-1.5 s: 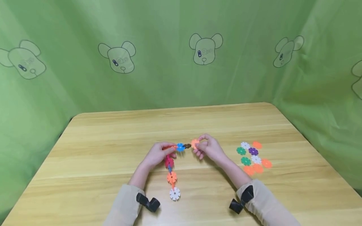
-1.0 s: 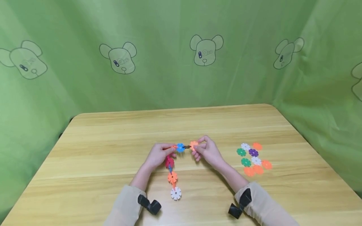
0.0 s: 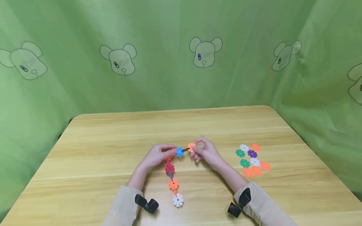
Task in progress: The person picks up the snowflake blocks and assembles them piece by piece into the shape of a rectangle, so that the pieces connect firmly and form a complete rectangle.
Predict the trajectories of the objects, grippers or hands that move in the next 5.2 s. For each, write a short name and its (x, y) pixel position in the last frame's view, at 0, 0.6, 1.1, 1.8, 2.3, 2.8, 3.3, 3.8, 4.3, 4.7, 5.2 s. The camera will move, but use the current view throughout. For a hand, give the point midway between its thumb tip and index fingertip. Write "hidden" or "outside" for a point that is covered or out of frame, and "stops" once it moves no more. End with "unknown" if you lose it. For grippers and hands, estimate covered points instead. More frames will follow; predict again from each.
multicolored snowflake block chain: (170, 164) (164, 172) (165, 171) (164, 170) (164, 169) (164, 169) (164, 168) (169, 169) (171, 170) (172, 171) (171, 173)
orange snowflake block: (191, 148) (182, 151) (176, 146) (172, 143) (172, 144) (172, 144) (170, 143) (170, 142) (171, 143) stops
green snowflake block: (240, 153) (240, 153) (240, 153) (240, 153) (240, 152) (228, 150) (194, 147) (183, 144) (180, 143) stops
left hand: (186, 149) (188, 151) (185, 147) (181, 144) (180, 144) (181, 144) (180, 142) (180, 141) (181, 142) stops
right hand: (201, 146) (192, 147) (204, 141) (244, 143) (247, 152) (235, 148) (202, 145) (193, 143) (190, 142) (190, 143) (189, 145)

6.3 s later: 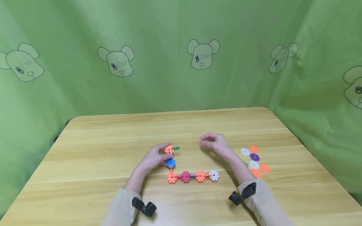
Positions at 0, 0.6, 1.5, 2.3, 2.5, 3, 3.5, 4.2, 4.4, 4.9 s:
white snowflake block: (245, 151) (245, 151) (236, 149) (189, 146) (185, 146) (183, 147) (182, 148) stops
right hand: (210, 141) (249, 142) (242, 147) (197, 144) (194, 145) (192, 146) (191, 146) (191, 147) (191, 147) (191, 150)

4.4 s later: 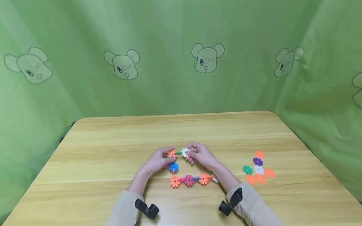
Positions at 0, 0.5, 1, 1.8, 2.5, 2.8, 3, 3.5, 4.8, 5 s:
orange snowflake block: (259, 154) (259, 154) (259, 154) (259, 154) (259, 154) (259, 154) (260, 153) (238, 149) (191, 152) (190, 152)
right hand: (194, 151) (194, 153) (194, 152) (253, 142) (266, 153) (267, 155) (267, 154) (244, 146) (200, 152) (200, 153)

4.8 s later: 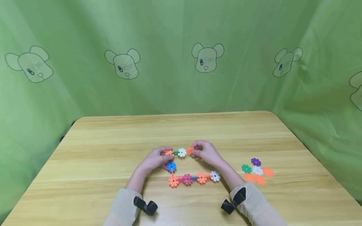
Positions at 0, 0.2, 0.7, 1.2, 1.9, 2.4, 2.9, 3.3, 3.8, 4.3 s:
right hand: (199, 151) (199, 152) (198, 152) (197, 153) (196, 154) (194, 154) (203, 153) (236, 149) (263, 156) (265, 162)

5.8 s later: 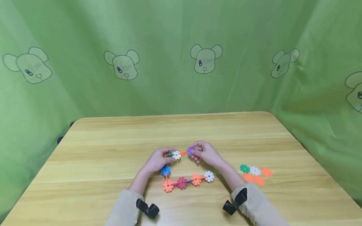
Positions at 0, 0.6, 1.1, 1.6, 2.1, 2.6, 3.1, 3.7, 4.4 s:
green snowflake block: (245, 169) (245, 169) (245, 169) (245, 169) (245, 169) (244, 169) (245, 169) (244, 167) (217, 153)
right hand: (199, 150) (198, 151) (197, 151) (210, 145) (244, 150) (251, 167) (252, 169) (252, 167) (225, 151)

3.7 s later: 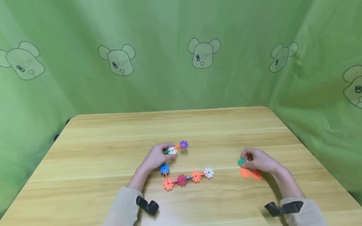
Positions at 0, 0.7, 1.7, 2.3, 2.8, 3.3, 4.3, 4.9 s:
orange snowflake block: (178, 148) (177, 149) (177, 148) (175, 151) (173, 152) stops
purple snowflake block: (184, 145) (183, 146) (182, 146) (181, 148) (179, 150) stops
green snowflake block: (242, 162) (215, 148) (190, 143) (188, 144) (185, 146) stops
right hand: (249, 162) (223, 147) (199, 142) (197, 144) (195, 145) (195, 148) (221, 142) (256, 155)

